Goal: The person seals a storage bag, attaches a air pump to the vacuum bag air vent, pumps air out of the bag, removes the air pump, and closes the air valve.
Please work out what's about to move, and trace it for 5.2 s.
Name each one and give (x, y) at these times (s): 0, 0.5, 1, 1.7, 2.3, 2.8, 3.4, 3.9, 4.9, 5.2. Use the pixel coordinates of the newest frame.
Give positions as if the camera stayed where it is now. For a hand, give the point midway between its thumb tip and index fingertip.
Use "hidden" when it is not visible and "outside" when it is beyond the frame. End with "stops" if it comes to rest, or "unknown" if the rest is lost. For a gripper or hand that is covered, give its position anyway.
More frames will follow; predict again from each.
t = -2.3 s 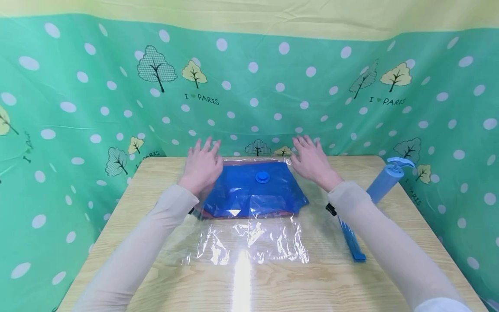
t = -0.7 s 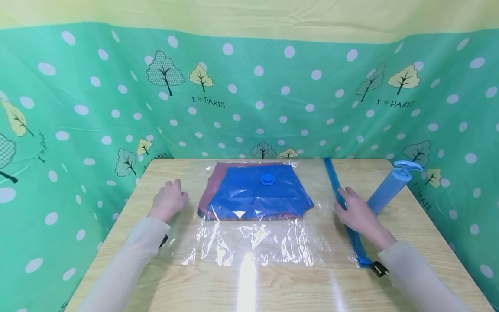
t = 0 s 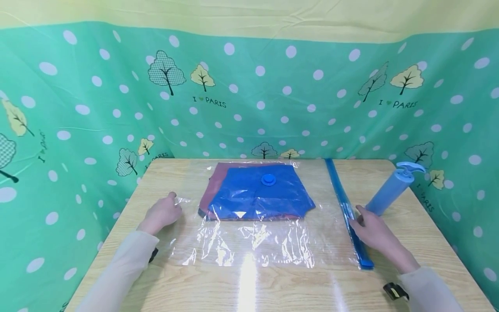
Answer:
clear vacuum storage bag with folded clothes: (259, 208) (259, 208) (259, 208) (257, 208) (256, 208) (255, 208) (254, 209) (253, 209) (250, 209) (246, 209)
small blue zipper slider clip: (367, 266) (367, 266) (367, 266) (365, 266) (364, 266) (363, 267) (362, 268) (360, 269) (355, 269) (349, 269)
left hand: (170, 201) (166, 213) (167, 217) (164, 217) (163, 217) (161, 220) (158, 223) (158, 224) (154, 225) (149, 226)
right hand: (354, 215) (359, 223) (356, 226) (355, 227) (352, 229) (356, 229) (349, 235) (353, 236) (345, 236) (340, 237)

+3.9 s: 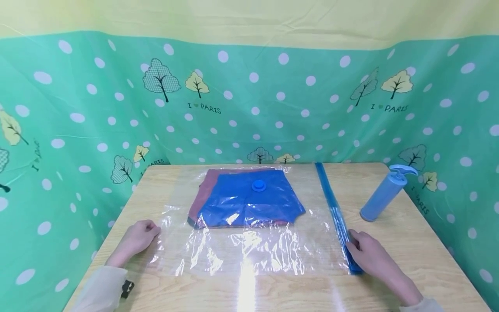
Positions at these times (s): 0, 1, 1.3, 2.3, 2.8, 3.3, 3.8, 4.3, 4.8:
clear vacuum storage bag with folded clothes: (249, 214) (246, 214) (242, 214) (236, 215) (230, 215) (228, 215) (224, 216) (218, 216) (214, 216)
small blue zipper slider clip: (356, 272) (352, 273) (346, 273) (340, 273) (332, 274) (331, 275) (326, 275) (317, 276) (312, 275)
left hand: (153, 231) (149, 232) (143, 233) (137, 235) (130, 238) (125, 240) (120, 240) (112, 241) (106, 241)
right hand: (349, 239) (341, 239) (336, 240) (331, 243) (324, 244) (323, 244) (317, 245) (310, 245) (305, 245)

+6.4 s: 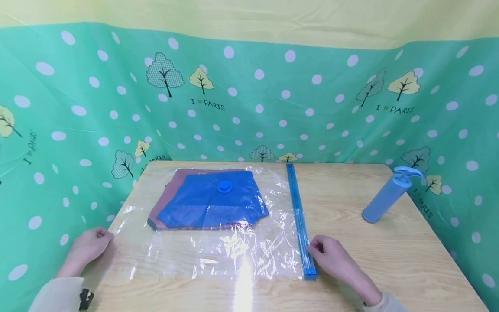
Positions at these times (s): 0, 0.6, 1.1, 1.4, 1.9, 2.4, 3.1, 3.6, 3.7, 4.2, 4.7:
small blue zipper slider clip: (310, 275) (312, 270) (309, 265) (309, 263) (306, 260) (303, 256) (292, 241) (286, 229) (285, 227) (281, 215) (278, 207)
left hand: (102, 238) (104, 226) (126, 215) (148, 206) (177, 202) (217, 205) (279, 233) (285, 234) (284, 232) (277, 221) (275, 214)
right hand: (307, 253) (303, 247) (301, 241) (300, 232) (301, 224) (294, 224) (289, 216) (286, 210) (285, 209) (282, 206) (284, 201)

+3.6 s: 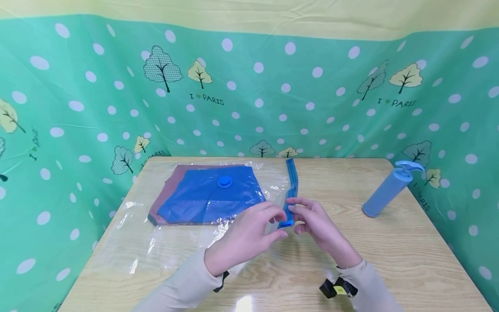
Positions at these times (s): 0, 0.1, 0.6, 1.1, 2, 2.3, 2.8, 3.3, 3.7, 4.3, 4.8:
small blue zipper slider clip: (286, 224) (285, 223) (281, 211) (278, 203) (281, 200) (280, 199) stops
left hand: (285, 230) (284, 228) (277, 217) (275, 210) (275, 205) (274, 203) (269, 199) stops
right hand: (286, 206) (285, 204) (282, 202) (284, 197) (275, 203) (272, 202) (274, 200) (273, 200) (273, 200) (276, 199) (278, 198)

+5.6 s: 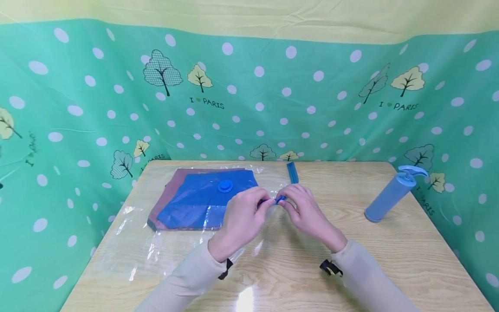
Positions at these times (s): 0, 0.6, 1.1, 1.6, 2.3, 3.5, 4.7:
small blue zipper slider clip: (281, 198) (285, 195) (284, 195) (287, 193) (288, 191) (295, 191) (294, 182)
left hand: (271, 205) (271, 204) (269, 207) (269, 207) (268, 207) (257, 209) (260, 208)
right hand: (276, 202) (280, 199) (279, 199) (282, 196) (282, 194) (290, 194) (290, 184)

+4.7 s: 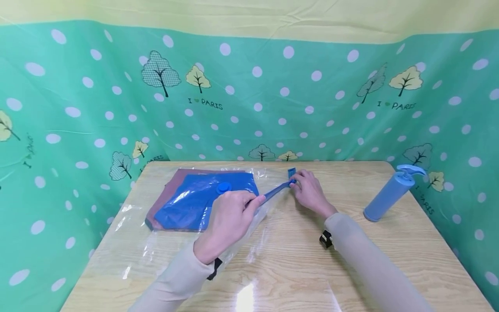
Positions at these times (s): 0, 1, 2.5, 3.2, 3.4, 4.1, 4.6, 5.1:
small blue zipper slider clip: (292, 182) (291, 175) (290, 172) (291, 172) (291, 172) (292, 172) (295, 172) (291, 170)
left hand: (258, 208) (256, 204) (246, 206) (247, 202) (247, 200) (245, 198) (255, 203) (273, 204)
right hand: (288, 184) (287, 177) (285, 175) (286, 175) (287, 175) (287, 175) (291, 172) (288, 178)

